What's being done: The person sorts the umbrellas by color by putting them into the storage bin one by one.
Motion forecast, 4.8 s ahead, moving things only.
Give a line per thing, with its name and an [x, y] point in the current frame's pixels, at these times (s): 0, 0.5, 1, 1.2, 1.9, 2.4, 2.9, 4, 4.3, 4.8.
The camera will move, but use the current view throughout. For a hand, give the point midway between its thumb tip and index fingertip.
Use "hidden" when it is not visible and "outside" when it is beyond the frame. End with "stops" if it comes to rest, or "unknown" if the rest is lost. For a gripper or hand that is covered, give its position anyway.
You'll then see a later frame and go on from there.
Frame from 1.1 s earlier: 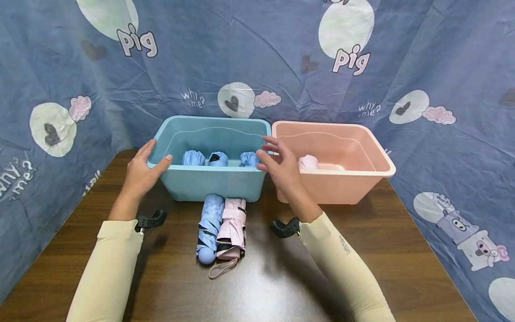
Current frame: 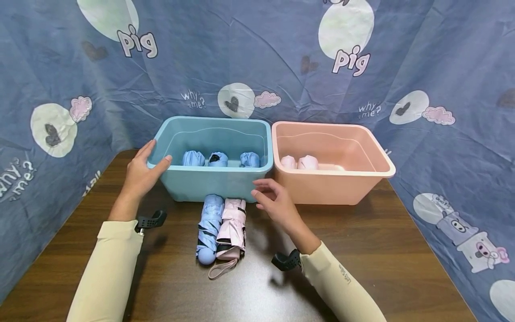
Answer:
pink folded umbrella: [232, 228] [232, 228] [232, 228] [232, 228] [232, 228] [231, 228] [233, 228] [246, 226] stops
right hand: [246, 187] [237, 201] [228, 208] [224, 209] [217, 216] [214, 217] [217, 218] [234, 212] stops

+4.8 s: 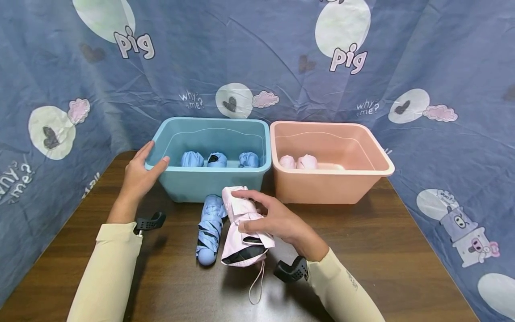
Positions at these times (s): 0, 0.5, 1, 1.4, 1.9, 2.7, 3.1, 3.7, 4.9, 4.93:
pink folded umbrella: [245, 226] [261, 206] [282, 187] [305, 174] [344, 150] [341, 142] [337, 149] [337, 156] [335, 167] [335, 167]
right hand: [230, 209] [251, 186] [280, 165] [306, 155] [342, 132] [336, 127] [331, 135] [329, 142] [330, 136] [330, 136]

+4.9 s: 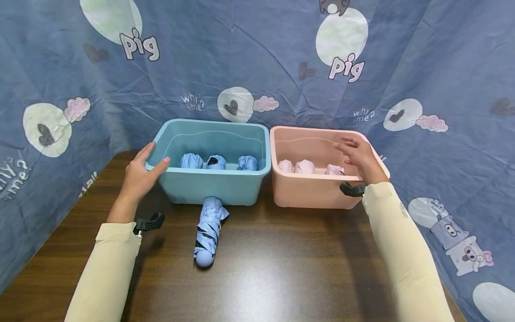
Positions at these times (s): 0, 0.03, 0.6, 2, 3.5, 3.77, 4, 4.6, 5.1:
right hand: [329, 141] [329, 140] [323, 140] [283, 148] [231, 196] [226, 200] [222, 203] [211, 208] [206, 210]

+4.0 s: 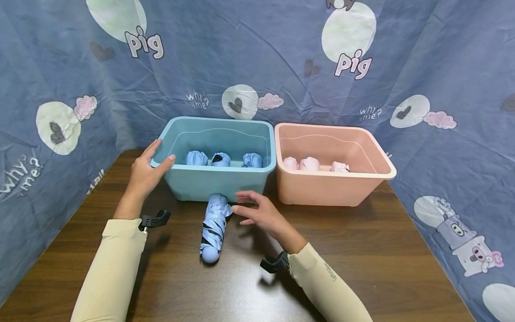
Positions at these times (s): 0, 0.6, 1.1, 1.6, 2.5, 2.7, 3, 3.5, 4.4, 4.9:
right hand: [227, 201] [216, 206] [210, 208] [208, 208] [211, 209] [212, 210] [212, 212] [212, 212] [208, 212] [204, 212]

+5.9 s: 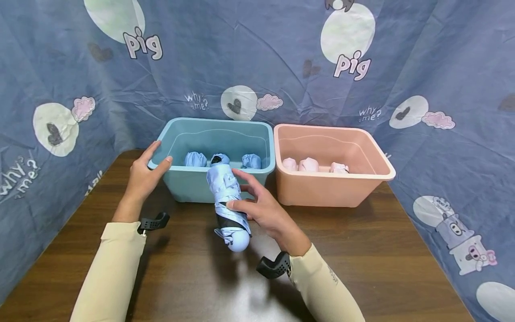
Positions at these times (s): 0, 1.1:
blue folded umbrella: [229, 207] [242, 146]
right hand: [223, 185] [236, 130]

